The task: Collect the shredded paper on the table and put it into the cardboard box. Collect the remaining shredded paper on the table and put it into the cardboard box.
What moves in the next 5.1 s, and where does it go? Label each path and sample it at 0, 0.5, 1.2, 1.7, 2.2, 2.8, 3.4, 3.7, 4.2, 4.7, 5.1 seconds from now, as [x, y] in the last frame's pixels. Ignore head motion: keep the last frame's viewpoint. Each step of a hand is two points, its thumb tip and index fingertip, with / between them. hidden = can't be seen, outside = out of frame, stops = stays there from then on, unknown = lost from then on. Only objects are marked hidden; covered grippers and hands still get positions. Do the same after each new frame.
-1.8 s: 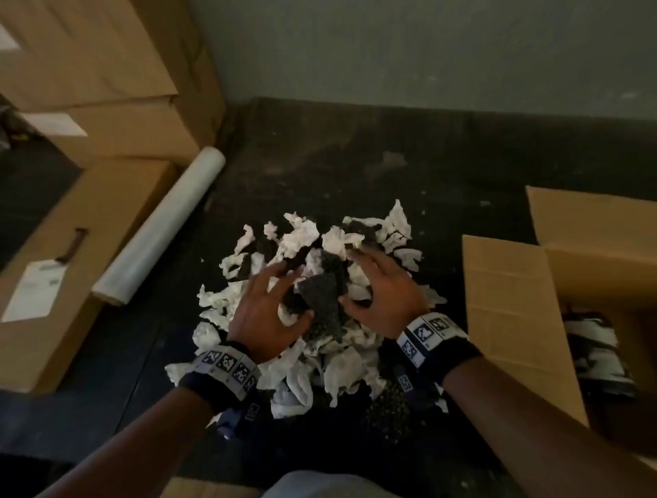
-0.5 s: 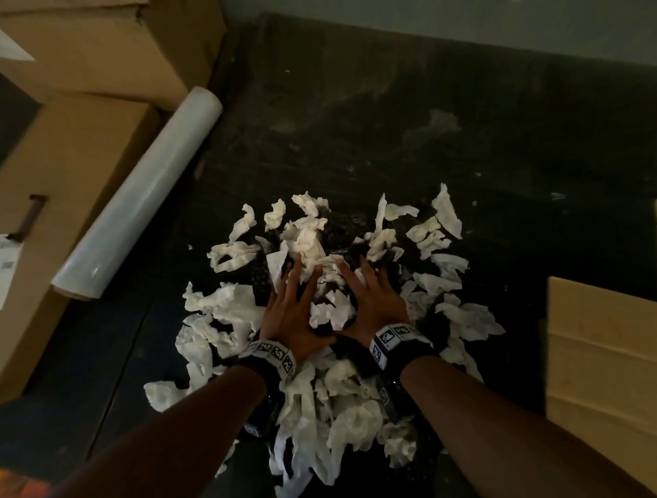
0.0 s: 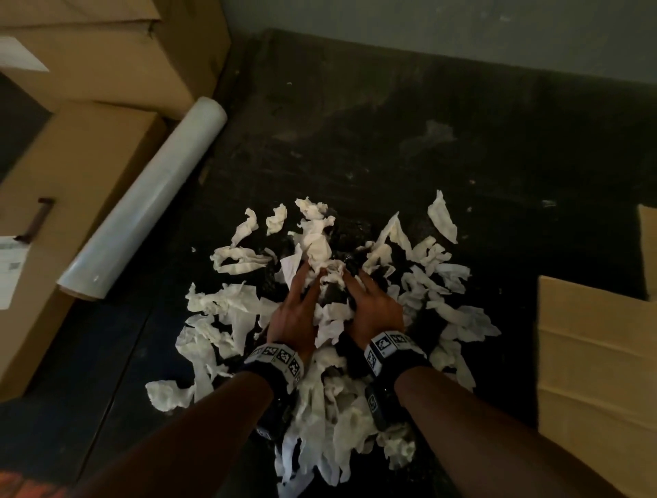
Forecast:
black and white shredded paper: [328, 298] [329, 268] [473, 150] outside outside outside [571, 377] [585, 383] [335, 323] stops
left hand: [308, 319]/[320, 270] [323, 317]/[313, 258] [582, 308]/[598, 97] outside outside outside [643, 464]/outside outside outside [449, 485]/[434, 398] [274, 487]/[233, 407]
right hand: [337, 309]/[345, 267] [333, 305]/[347, 244] [552, 251]/outside outside outside outside outside outside outside [493, 478]/[513, 395] [314, 488]/[358, 403]

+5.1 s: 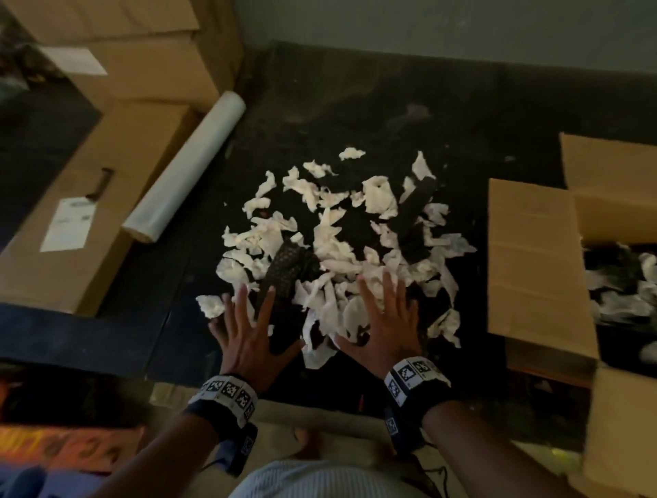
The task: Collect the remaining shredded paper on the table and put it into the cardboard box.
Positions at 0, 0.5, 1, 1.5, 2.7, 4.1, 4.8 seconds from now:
black and white shredded paper: [334, 257] [325, 247] [330, 252] [336, 247] [346, 240] [329, 240] [324, 253]
left hand: [304, 342]/[271, 288] [318, 311]/[292, 263] [301, 247]/[276, 211] [328, 251]/[313, 211] [338, 170]/[322, 146] [322, 198]/[323, 164] [315, 278]/[318, 218]
right hand: [335, 336]/[364, 275] [314, 305]/[341, 263] [390, 240]/[430, 220] [353, 241]/[370, 224] [383, 173]/[404, 156] [327, 188]/[329, 170] [317, 274]/[331, 229]

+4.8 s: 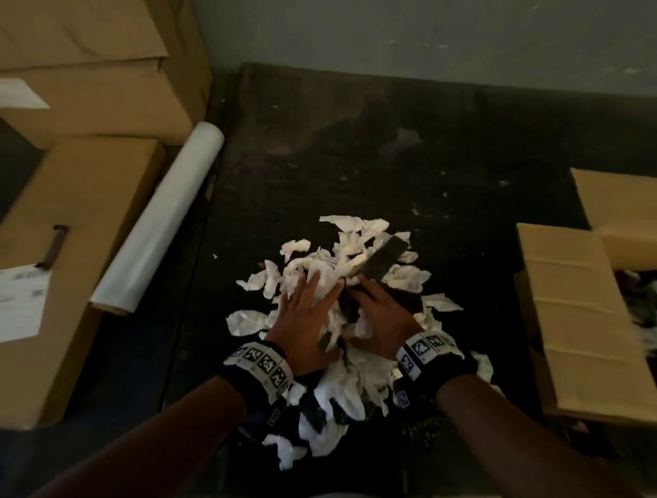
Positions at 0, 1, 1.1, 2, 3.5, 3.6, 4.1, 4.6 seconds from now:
black and white shredded paper: [341, 308] [340, 309] [341, 307] [339, 300] outside outside outside outside
left hand: [345, 350]/[340, 279] [348, 377]/[328, 299] [350, 366]/[328, 299] [312, 348]/[326, 305] outside outside outside outside
right hand: [343, 341]/[349, 284] [349, 371]/[341, 290] [347, 361]/[342, 291] [352, 333]/[341, 295] outside outside outside outside

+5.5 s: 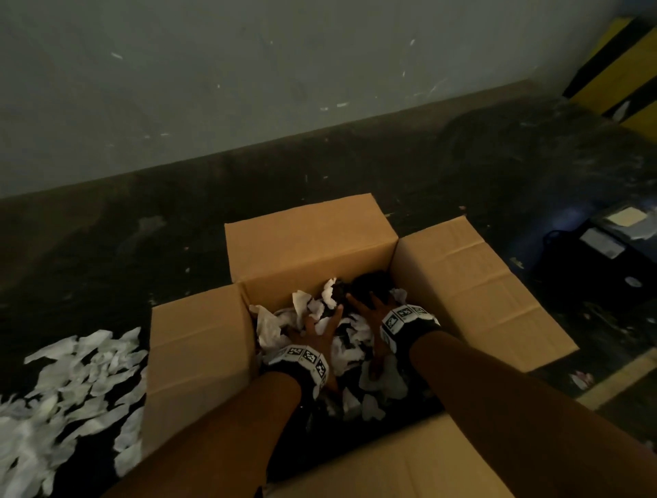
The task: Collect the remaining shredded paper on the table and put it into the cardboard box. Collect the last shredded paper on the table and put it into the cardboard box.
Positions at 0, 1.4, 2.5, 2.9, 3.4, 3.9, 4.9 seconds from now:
black and white shredded paper: [344, 344] outside outside outside outside outside outside
left hand: [340, 385]/[342, 307] outside outside outside outside outside/[11, 420] [11, 473]/[26, 426]
right hand: [365, 361]/[348, 292] outside outside outside/[43, 495] outside/[1, 449] outside/[23, 426] [55, 471]/[51, 431]

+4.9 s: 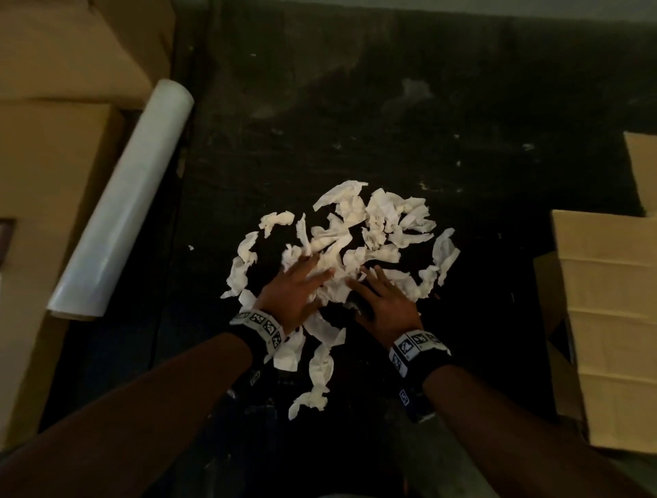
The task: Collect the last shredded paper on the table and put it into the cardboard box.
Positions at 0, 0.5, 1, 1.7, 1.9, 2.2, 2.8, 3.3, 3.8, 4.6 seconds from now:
black and white shredded paper: [341, 267] [343, 266] [370, 202] [367, 220] [362, 237] [355, 261] [361, 249] outside outside outside
left hand: [324, 301]/[333, 266] [311, 295]/[324, 269] [350, 211]/[359, 191] [348, 246]/[359, 212] [338, 258]/[360, 230] [329, 280]/[349, 249] [323, 291]/[352, 241] [586, 242]/outside outside outside
right hand: [353, 314]/[348, 279] [368, 315]/[366, 281] [390, 215]/[399, 189] [363, 241]/[378, 209] [367, 257]/[373, 226] [366, 277]/[366, 251] [380, 277]/[388, 233] outside outside outside

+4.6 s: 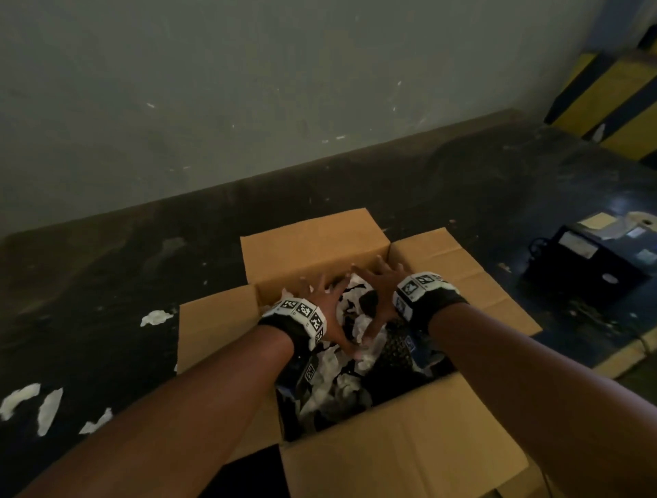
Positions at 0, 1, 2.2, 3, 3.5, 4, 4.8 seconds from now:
black and white shredded paper: [354, 329] [347, 335] outside [46, 473] [28, 464] [59, 466] outside
left hand: [359, 356]/[349, 273] [348, 365]/[343, 286] outside [17, 467]/outside [26, 425]/[6, 398] [61, 394]/[52, 368] outside
right hand: [364, 341]/[351, 264] [360, 341]/[348, 284] outside [126, 412]/[155, 367] [86, 404]/[93, 375] [118, 356]/[132, 326] outside/[104, 467]

